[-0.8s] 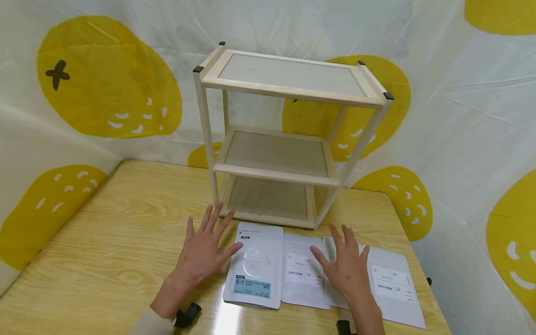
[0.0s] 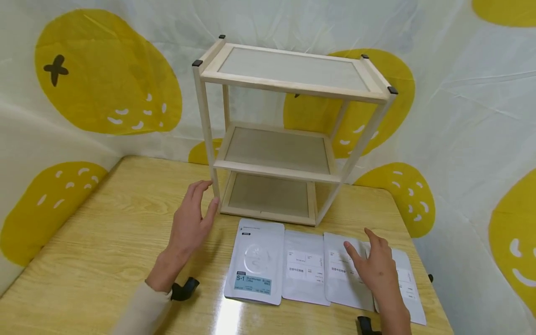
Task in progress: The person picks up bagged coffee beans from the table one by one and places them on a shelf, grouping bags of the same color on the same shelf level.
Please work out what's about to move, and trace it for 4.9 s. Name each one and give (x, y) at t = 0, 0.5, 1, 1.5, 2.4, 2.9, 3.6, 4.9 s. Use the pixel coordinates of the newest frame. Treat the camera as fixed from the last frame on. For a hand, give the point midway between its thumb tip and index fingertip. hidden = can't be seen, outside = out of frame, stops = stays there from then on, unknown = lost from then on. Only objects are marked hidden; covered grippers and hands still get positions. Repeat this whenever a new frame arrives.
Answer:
small white coffee bag: (402, 284) (402, 284) (402, 284) (391, 281) (382, 274) (372, 266) (346, 259) (299, 242)
left hand: (219, 190) (214, 173) (215, 163) (216, 160) (215, 158) stops
right hand: (362, 239) (382, 245) (402, 256) (406, 265) (391, 253) (383, 247) (356, 241) (313, 232)

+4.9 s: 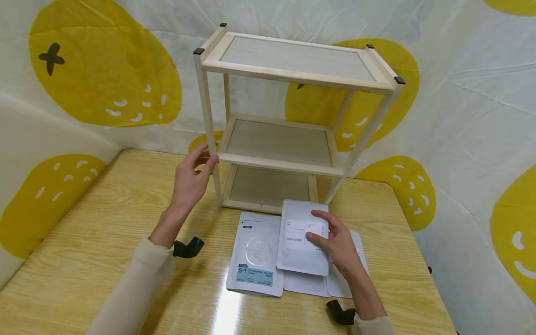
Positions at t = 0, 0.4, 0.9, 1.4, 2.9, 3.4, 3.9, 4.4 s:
small white coffee bag: (303, 236) (293, 228) (285, 217) (278, 207) (262, 194) (254, 186) (247, 184) (246, 183)
right hand: (314, 226) (306, 218) (298, 208) (291, 198) (275, 185) (269, 180) (263, 179) (262, 178)

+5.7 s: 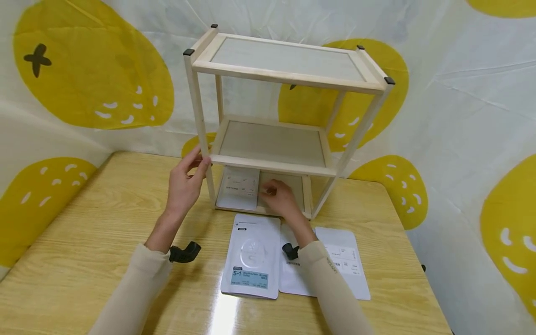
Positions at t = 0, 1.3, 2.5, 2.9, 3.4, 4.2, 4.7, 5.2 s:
small white coffee bag: (343, 262) (343, 262) (341, 262) (335, 266) (328, 265) (318, 251) (311, 247) (295, 234)
right hand: (267, 192) (310, 212) (353, 239) (352, 245) (345, 244) (325, 235) (317, 233) (306, 219)

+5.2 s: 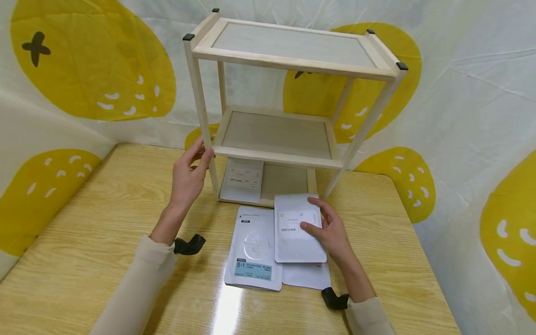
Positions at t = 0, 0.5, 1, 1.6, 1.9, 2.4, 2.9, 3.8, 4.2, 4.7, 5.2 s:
small white coffee bag: (299, 228) (289, 211) (283, 196) (275, 188) (272, 186) (271, 184) stops
right hand: (310, 213) (302, 196) (299, 185) (290, 175) (287, 174) (282, 174) (283, 173) (284, 174) (282, 175) (287, 174) (292, 180)

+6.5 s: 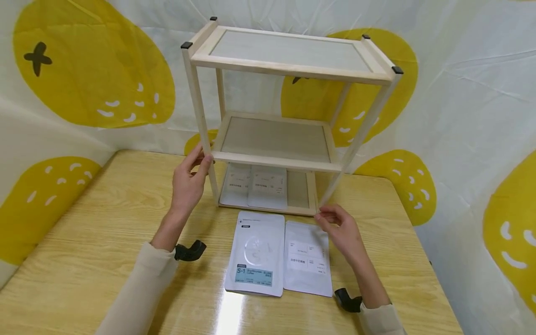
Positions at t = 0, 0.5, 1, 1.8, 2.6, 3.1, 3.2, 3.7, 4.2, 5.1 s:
small white coffee bag: (307, 258) (307, 258) (307, 258) (306, 256) (310, 237) (297, 227) (295, 224) (291, 204) (287, 193) (290, 189)
right hand: (323, 213) (333, 226) (326, 239) (318, 240) (325, 219) (314, 209) (312, 206) (308, 192) (308, 180) (311, 180)

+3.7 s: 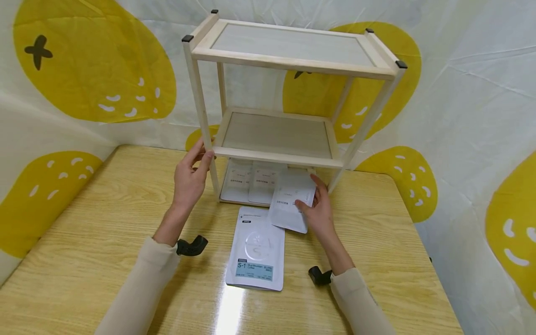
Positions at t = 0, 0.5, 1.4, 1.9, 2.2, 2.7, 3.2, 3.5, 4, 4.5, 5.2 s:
small white coffee bag: (292, 200) (288, 189) (291, 185) (293, 185) stops
right hand: (309, 189) (309, 177) (312, 177) (301, 181) (301, 182) (303, 179) (298, 189) (299, 198) (294, 213) (281, 232) (275, 232)

